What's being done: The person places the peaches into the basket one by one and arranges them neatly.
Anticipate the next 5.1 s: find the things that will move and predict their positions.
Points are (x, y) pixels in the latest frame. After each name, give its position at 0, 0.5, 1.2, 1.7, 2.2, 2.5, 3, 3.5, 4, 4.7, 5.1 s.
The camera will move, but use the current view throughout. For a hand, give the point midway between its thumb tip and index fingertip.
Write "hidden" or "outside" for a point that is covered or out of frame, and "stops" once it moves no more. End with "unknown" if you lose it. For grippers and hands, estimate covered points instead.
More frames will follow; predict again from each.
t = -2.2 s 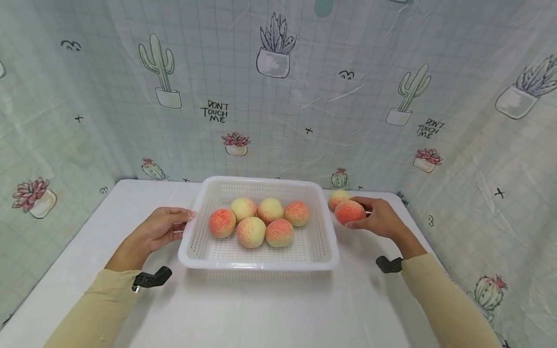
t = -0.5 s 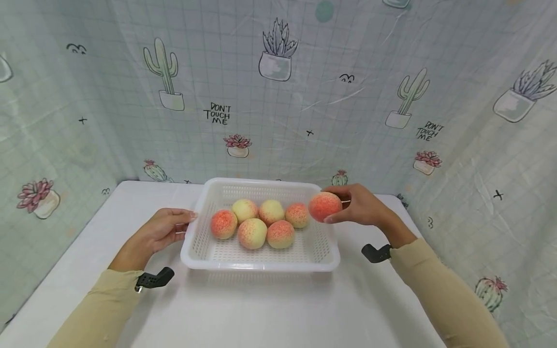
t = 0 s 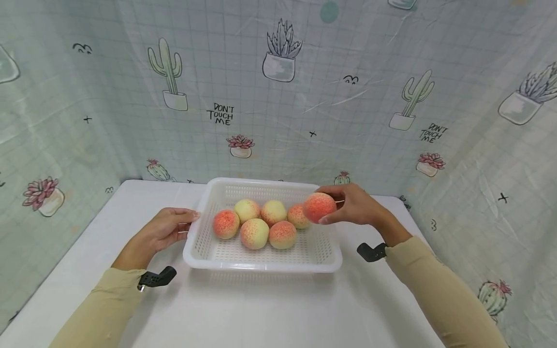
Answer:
mostly red peach: (319, 208) (313, 207) (301, 208) (294, 209) (287, 211) (282, 212) (276, 213) (269, 214) (259, 218) (252, 224) (247, 225)
right hand: (314, 210) (307, 210) (295, 211) (288, 213) (281, 215) (277, 216) (270, 218) (263, 219) (254, 221) (244, 226) (240, 228)

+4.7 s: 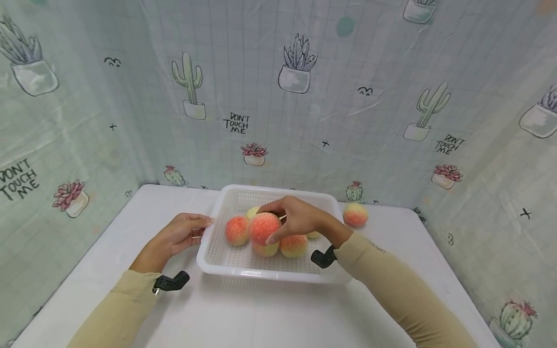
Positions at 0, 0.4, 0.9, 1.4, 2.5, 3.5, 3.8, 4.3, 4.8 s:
mostly red peach: (265, 229) (261, 230) (255, 233) (248, 236) (239, 249) (237, 257) (242, 255) stops
right hand: (257, 231) (254, 233) (248, 236) (242, 239) (234, 250) (234, 256) (237, 249) (263, 219) (312, 197)

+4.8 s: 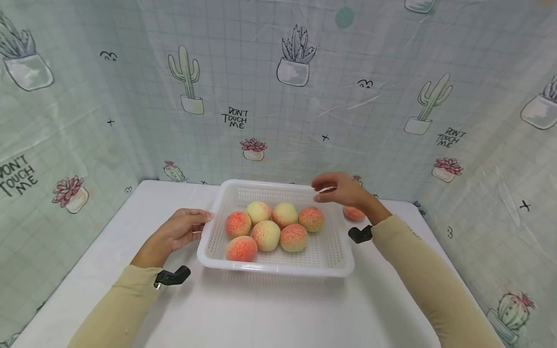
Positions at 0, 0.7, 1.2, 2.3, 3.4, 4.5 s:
yellow and red peach: (353, 210) (353, 210) (355, 208) (353, 206) (355, 202) (357, 198)
right hand: (312, 192) (354, 193) (352, 203) (352, 206) (353, 202) (354, 198)

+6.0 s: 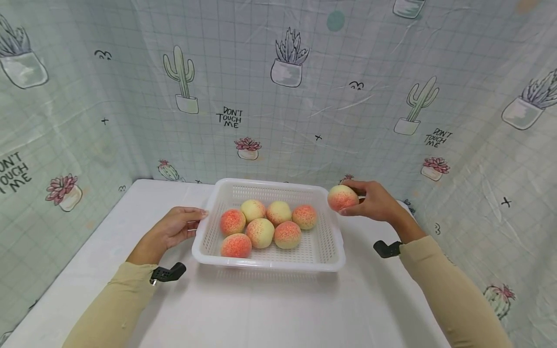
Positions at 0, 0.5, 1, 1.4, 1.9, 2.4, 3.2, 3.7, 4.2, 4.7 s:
yellow and red peach: (343, 199) (340, 203) (338, 207) (337, 210) (333, 216) (325, 224) (318, 231) (314, 233) (312, 236) (310, 239)
right hand: (339, 200) (336, 204) (334, 208) (331, 213) (327, 219) (319, 227) (311, 233) (307, 234) (306, 236) (304, 239)

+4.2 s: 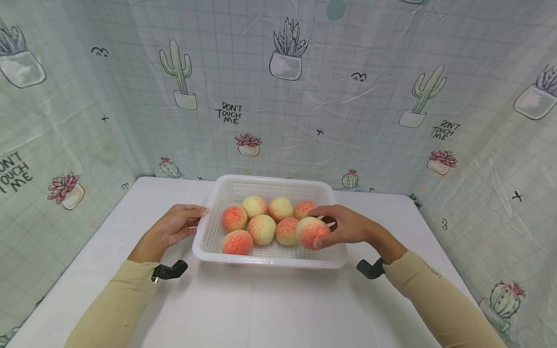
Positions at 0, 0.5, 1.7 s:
yellow and red peach: (312, 233) (310, 236) (311, 246)
right hand: (306, 233) (305, 236) (308, 249)

